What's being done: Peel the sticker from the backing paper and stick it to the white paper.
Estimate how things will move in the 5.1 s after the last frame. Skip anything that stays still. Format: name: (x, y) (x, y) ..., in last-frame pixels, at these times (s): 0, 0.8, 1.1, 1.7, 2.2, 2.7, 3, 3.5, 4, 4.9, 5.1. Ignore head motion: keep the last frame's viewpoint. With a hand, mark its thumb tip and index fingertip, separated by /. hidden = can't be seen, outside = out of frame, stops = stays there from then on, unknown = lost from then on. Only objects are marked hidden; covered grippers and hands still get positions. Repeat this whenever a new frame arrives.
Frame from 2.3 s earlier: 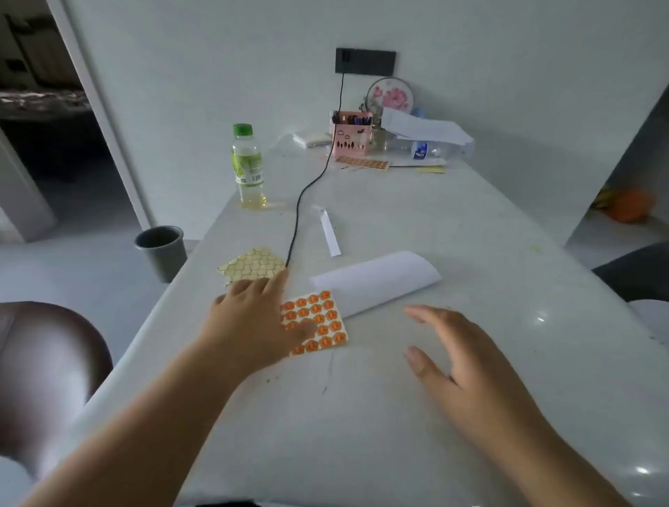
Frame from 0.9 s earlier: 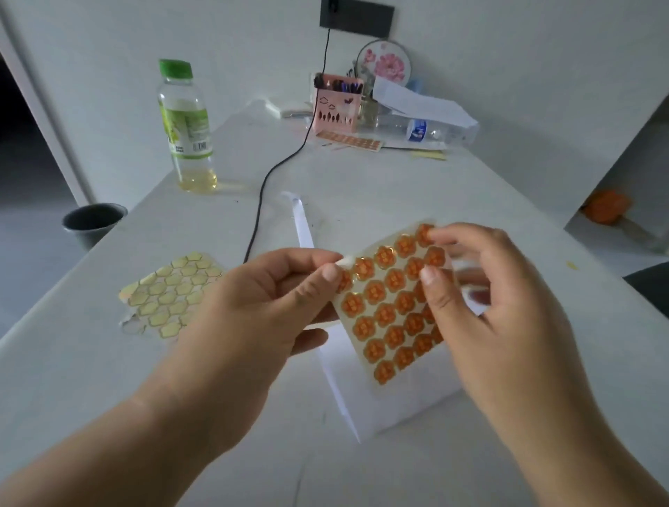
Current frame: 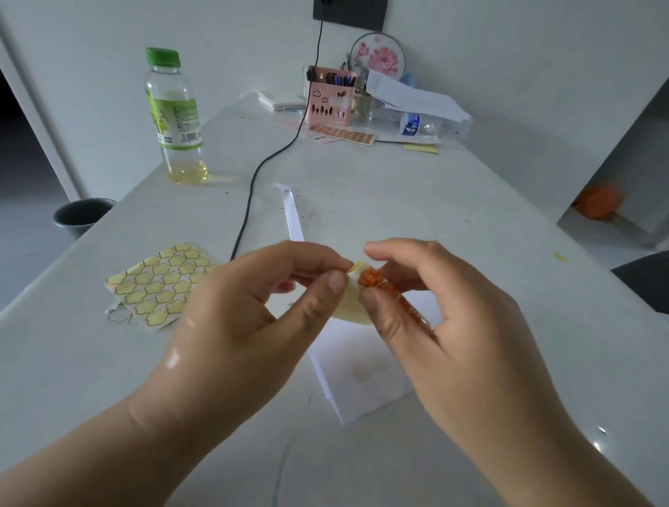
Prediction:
orange flower sticker sheet: (374, 296) (363, 316) (361, 310) (284, 253) (283, 257) (314, 230) (351, 264) (370, 279) (369, 294) (358, 315) (356, 310)
orange flower sticker: (369, 277) (375, 281) (369, 285) (313, 331) (309, 331) (306, 329) (323, 343) stops
orange flower sticker: hidden hidden hidden hidden hidden hidden hidden (343, 255) (348, 267) (354, 268) (352, 274)
left hand: (332, 275)/(343, 262) (363, 291)/(371, 274) (339, 273)/(349, 258) (234, 223)/(254, 228) (236, 221)/(251, 224) (270, 206)/(279, 220) (302, 229)/(308, 231) (343, 259)/(336, 215) (345, 275)/(350, 266) (333, 251)/(353, 261) (327, 241)/(349, 256)
right hand: (372, 292)/(364, 264) (399, 267)/(393, 270) (394, 277)/(385, 287) (314, 318)/(313, 326) (310, 320)/(324, 335) (306, 317)/(334, 296) (455, 240)/(459, 205) (330, 293)/(362, 235) (366, 267)/(356, 253) (374, 265)/(377, 265) (371, 267)/(366, 273)

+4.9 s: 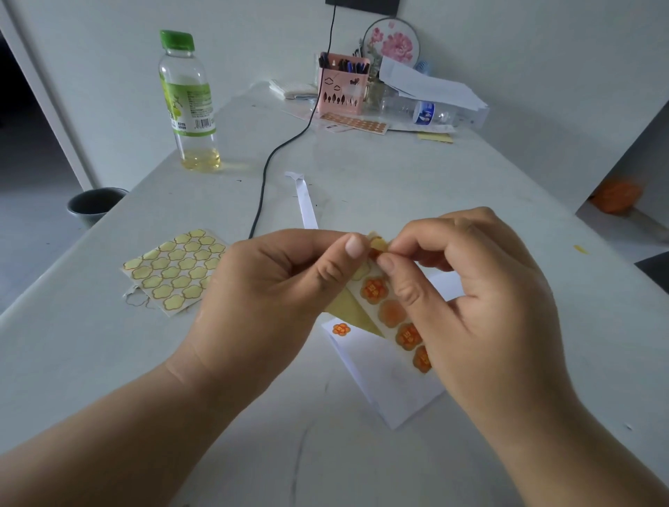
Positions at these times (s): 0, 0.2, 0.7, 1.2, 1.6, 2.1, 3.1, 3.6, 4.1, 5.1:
orange flower sticker sheet: (382, 301) (379, 296) (305, 233) (305, 235) (347, 261) (375, 263) (376, 297) (387, 317) (382, 326) (305, 244)
orange flower sticker: (376, 253) (375, 259) (358, 311) (354, 327) stops
orange flower sticker: hidden hidden hidden hidden hidden (364, 230) (380, 254) (384, 255) (381, 264) (372, 317)
left hand: (357, 235)/(377, 246) (351, 225)/(372, 241) (251, 186)/(277, 205) (252, 184)/(277, 202) (297, 194)/(327, 219) (343, 216)/(361, 197) (379, 262)/(383, 220) (372, 245)/(397, 263) (357, 229)/(379, 263) (256, 191)/(276, 203)
right hand: (398, 250)/(400, 251) (396, 252)/(390, 259) (354, 299)/(352, 310) (348, 321)/(353, 319) (395, 247)/(397, 243) (375, 255)/(377, 239) (401, 249)/(399, 244) (407, 248)/(413, 253) (408, 254)/(405, 268) (375, 305)/(390, 322)

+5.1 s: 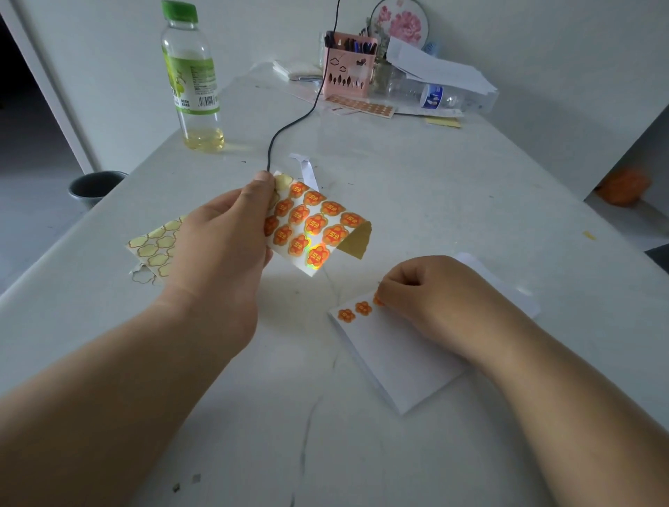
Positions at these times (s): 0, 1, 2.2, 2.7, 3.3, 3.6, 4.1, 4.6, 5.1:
orange flower sticker sheet: (314, 223) (364, 256) (396, 264) (395, 271) (402, 288) (398, 277) (391, 266) (378, 284) (372, 296)
orange flower sticker: hidden hidden hidden hidden hidden hidden hidden (402, 224) (406, 240)
left hand: (264, 167)/(285, 178) (333, 177)/(354, 170) (377, 239)/(386, 221) (391, 235)/(399, 224) (376, 230)/(400, 215) (385, 219)/(408, 241) (377, 229)/(390, 218) (379, 247)/(411, 232) (376, 253)/(405, 238)
right hand: (382, 286)/(397, 304) (393, 230)/(399, 208) (402, 233)/(387, 209) (411, 233)/(406, 219) (412, 231)/(411, 216) (411, 230)/(412, 219) (413, 222)/(417, 214) (417, 226)/(417, 218) (421, 241)/(413, 252)

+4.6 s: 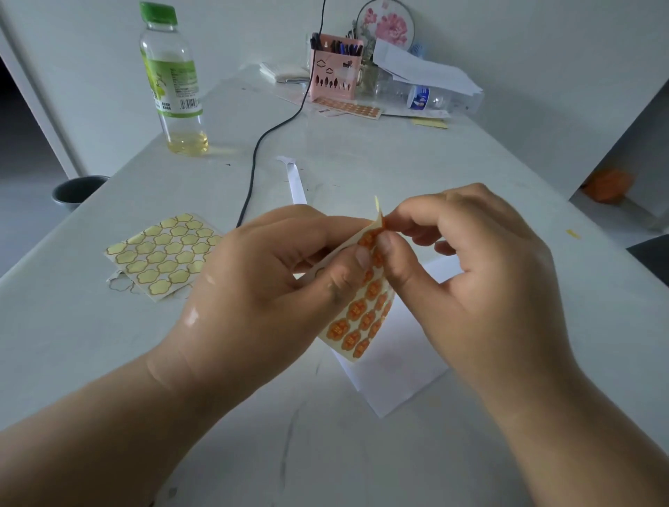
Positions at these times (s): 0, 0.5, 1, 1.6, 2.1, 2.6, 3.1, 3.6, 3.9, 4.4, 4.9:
orange flower sticker sheet: (358, 287) (352, 299) (348, 290) (291, 232) (292, 231) (354, 256) (383, 257) (386, 279) (378, 300) (379, 313) (307, 240)
orange flower sticker: (380, 226) (385, 242) (401, 217) (379, 271) (378, 302) hidden hidden hidden hidden hidden (380, 298)
orange flower sticker: hidden hidden hidden hidden hidden hidden (396, 216) (384, 233) (376, 236) (367, 248) (398, 268)
left hand: (358, 250)/(389, 234) (354, 256)/(382, 241) (340, 239)/(375, 225) (257, 194)/(264, 194) (256, 194)/(263, 190) (318, 219)/(333, 208) (360, 232)/(351, 160) (365, 229)/(385, 207) (357, 232)/(371, 232) (352, 241)/(361, 237) (257, 193)/(272, 190)
right hand: (395, 227)/(396, 220) (400, 242)/(392, 254) (406, 212)/(404, 234) (392, 267)/(385, 274) (383, 300)/(379, 300) (425, 248)/(411, 243) (408, 218)/(405, 188) (391, 237)/(383, 213) (391, 236)/(391, 215) (384, 236)/(389, 234) (397, 256)/(388, 256)

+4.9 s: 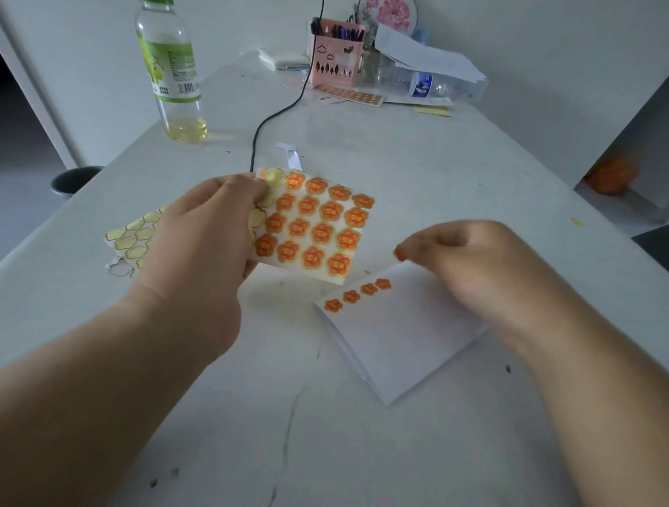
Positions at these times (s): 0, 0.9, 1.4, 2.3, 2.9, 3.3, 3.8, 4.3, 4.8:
orange flower sticker sheet: (308, 224) (352, 242) (389, 237) (399, 254) (394, 272) (380, 288) (300, 170) (319, 186) (347, 260)
orange flower sticker: (400, 253) hidden hidden hidden hidden hidden (394, 279) stops
orange flower sticker: hidden hidden (362, 208) (377, 214) (366, 234) (363, 242) (405, 263) (404, 277) hidden
left hand: (257, 176)/(273, 171) (313, 182)/(321, 169) (375, 218)/(356, 145) (374, 212)/(368, 230) (334, 207)/(351, 256) (330, 204)/(331, 266) (226, 150)/(257, 163) (240, 156)/(274, 178) (307, 175)/(320, 217)
right hand: (399, 241)/(390, 241) (453, 175)/(458, 142) (406, 202)/(405, 170) (394, 220)/(388, 198) (380, 218)/(383, 220) (388, 228)/(387, 232) (404, 254)/(403, 268) (401, 272)/(407, 250) (358, 245)/(361, 197)

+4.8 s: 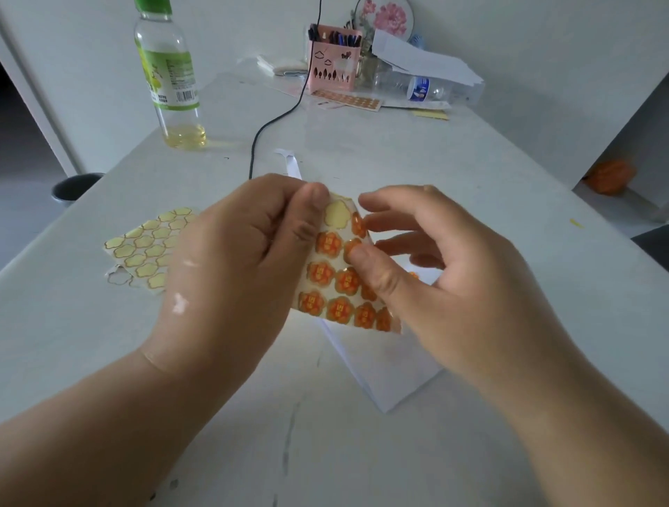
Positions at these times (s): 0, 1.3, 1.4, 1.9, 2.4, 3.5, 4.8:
orange flower sticker sheet: (345, 267) (391, 257) (388, 262) (375, 250) (335, 215) (369, 254) (376, 244)
orange flower sticker: (359, 224) (381, 224) (380, 226) (413, 190) (418, 271) hidden hidden
left hand: (304, 182)/(317, 223) (372, 220)/(377, 218) (372, 221)/(377, 229) (325, 188)/(335, 200) (265, 162)/(280, 186) (337, 199)/(345, 181) (362, 219)/(340, 186)
right hand: (356, 252)/(359, 204) (398, 224)/(393, 208) (400, 223)/(397, 212) (428, 192)/(426, 193) (421, 266)/(439, 288) (375, 236)/(374, 209) (393, 220)/(389, 211)

